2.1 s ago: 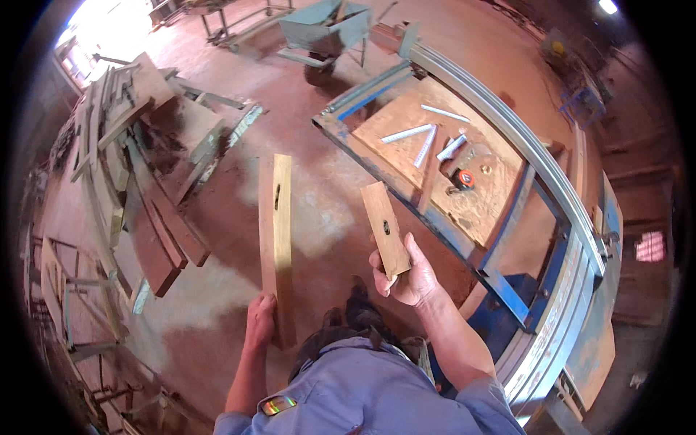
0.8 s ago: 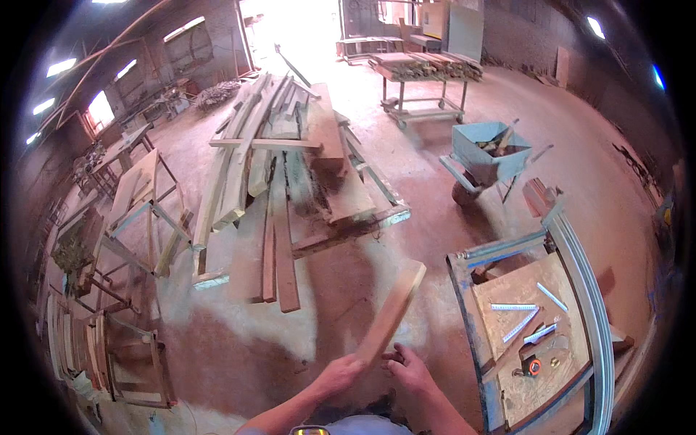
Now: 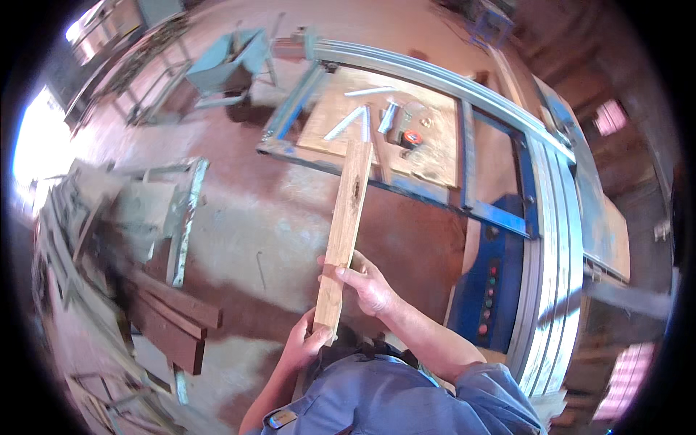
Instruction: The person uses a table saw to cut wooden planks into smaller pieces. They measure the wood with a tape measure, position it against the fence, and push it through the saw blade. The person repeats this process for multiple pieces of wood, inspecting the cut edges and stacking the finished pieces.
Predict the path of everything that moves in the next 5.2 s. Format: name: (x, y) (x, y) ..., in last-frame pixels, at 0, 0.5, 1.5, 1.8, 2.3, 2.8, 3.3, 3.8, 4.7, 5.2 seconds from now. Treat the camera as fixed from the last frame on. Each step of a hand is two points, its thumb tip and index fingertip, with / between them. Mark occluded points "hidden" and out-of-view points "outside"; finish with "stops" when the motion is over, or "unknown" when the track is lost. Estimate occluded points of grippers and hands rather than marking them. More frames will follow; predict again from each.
light wooden plank with a dark knot: (344, 237) (481, 311) outside outside outside hidden hidden hidden hidden hidden
left hand: (331, 332)/(325, 308) (405, 373)/(413, 343) (413, 434)/(442, 433) outside outside outside outside outside outside outside/(244, 425)
right hand: (337, 270)/(331, 253) (483, 329)/(469, 313) outside outside outside unknown

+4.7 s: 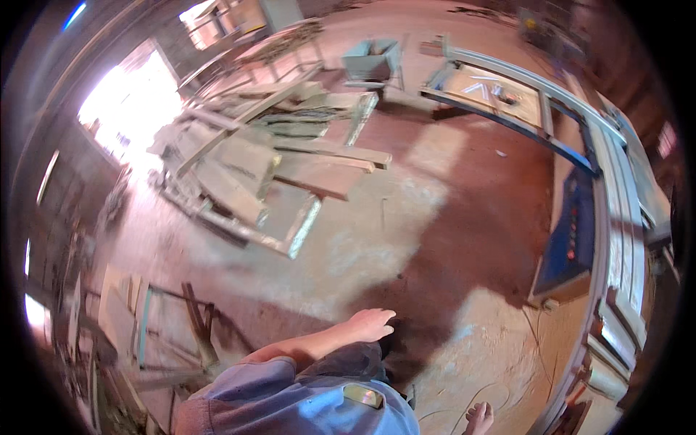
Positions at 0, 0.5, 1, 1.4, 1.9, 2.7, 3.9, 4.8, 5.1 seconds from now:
long reddish plank with a tapered end: hidden (216, 114) (216, 114) (216, 114) (218, 114) (224, 122) (246, 122) (287, 123) (315, 103)
left hand: (391, 331)/(393, 316) (354, 293)/(355, 281) (271, 177)/(277, 180) (238, 140)/(245, 144) (239, 126)/(244, 127) (290, 166)/(297, 162) (254, 131)/(262, 130) (345, 182)/(353, 173) (363, 181)/(382, 169)
right hand: (481, 404)/(481, 401) (432, 347)/(437, 344) (421, 293)/(423, 295) (431, 272)/(435, 276) (428, 276)/(428, 281) (285, 135)/(293, 142) (386, 209)/(394, 174) (388, 220)/(401, 216) (402, 248)/(411, 242)

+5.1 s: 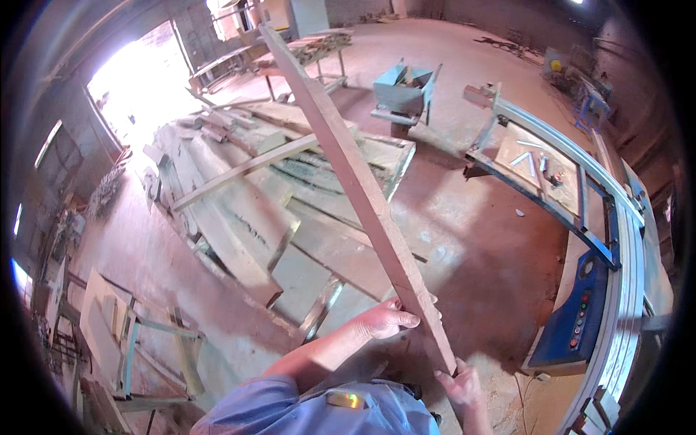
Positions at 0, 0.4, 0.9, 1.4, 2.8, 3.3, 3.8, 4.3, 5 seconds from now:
long reddish plank with a tapered end: (368, 201) (460, 205) (517, 169) (559, 138) (637, 222) (638, 219) (632, 214) (630, 206) (627, 200)
saw's sliding table with crosscut fence: (609, 217) (609, 217) (609, 217) (609, 217) (644, 236) (635, 244) (625, 252) (621, 248) (617, 243)
left hand: (416, 321)/(435, 299) (470, 279)/(470, 267) (524, 251)/(524, 238) (540, 205)/(535, 197) (603, 216)/(596, 231) (613, 218)/(606, 222) (615, 217)/(616, 203) (616, 218)/(616, 206) (616, 215)/(620, 207)
right hand: (436, 375)/(444, 363) (455, 377)/(478, 363) (490, 340)/(512, 333) (538, 323)/(551, 319) (593, 245)/(598, 243) (586, 246)/(588, 251) (588, 247)/(586, 249) stops

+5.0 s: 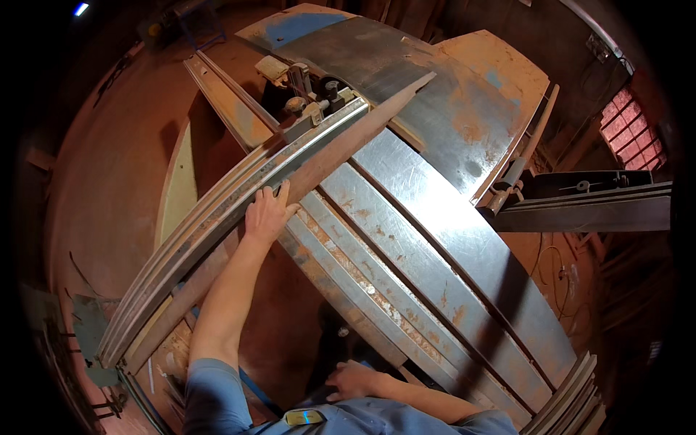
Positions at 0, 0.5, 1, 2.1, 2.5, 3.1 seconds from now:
long reddish plank with a tapered end: (272, 204) (269, 209) (274, 198) (281, 187) stops
saw's sliding table with crosscut fence: (353, 228) (344, 232) (354, 226) (354, 192) (351, 189) (352, 184)
left hand: (295, 209)/(284, 182) (299, 201)/(288, 178) (295, 191)/(276, 154) (291, 194)/(289, 172) stops
right hand: (330, 400)/(331, 384) (333, 400)/(331, 384) (333, 401)/(328, 385) (298, 193)/(315, 169) (300, 192)/(315, 169) unknown

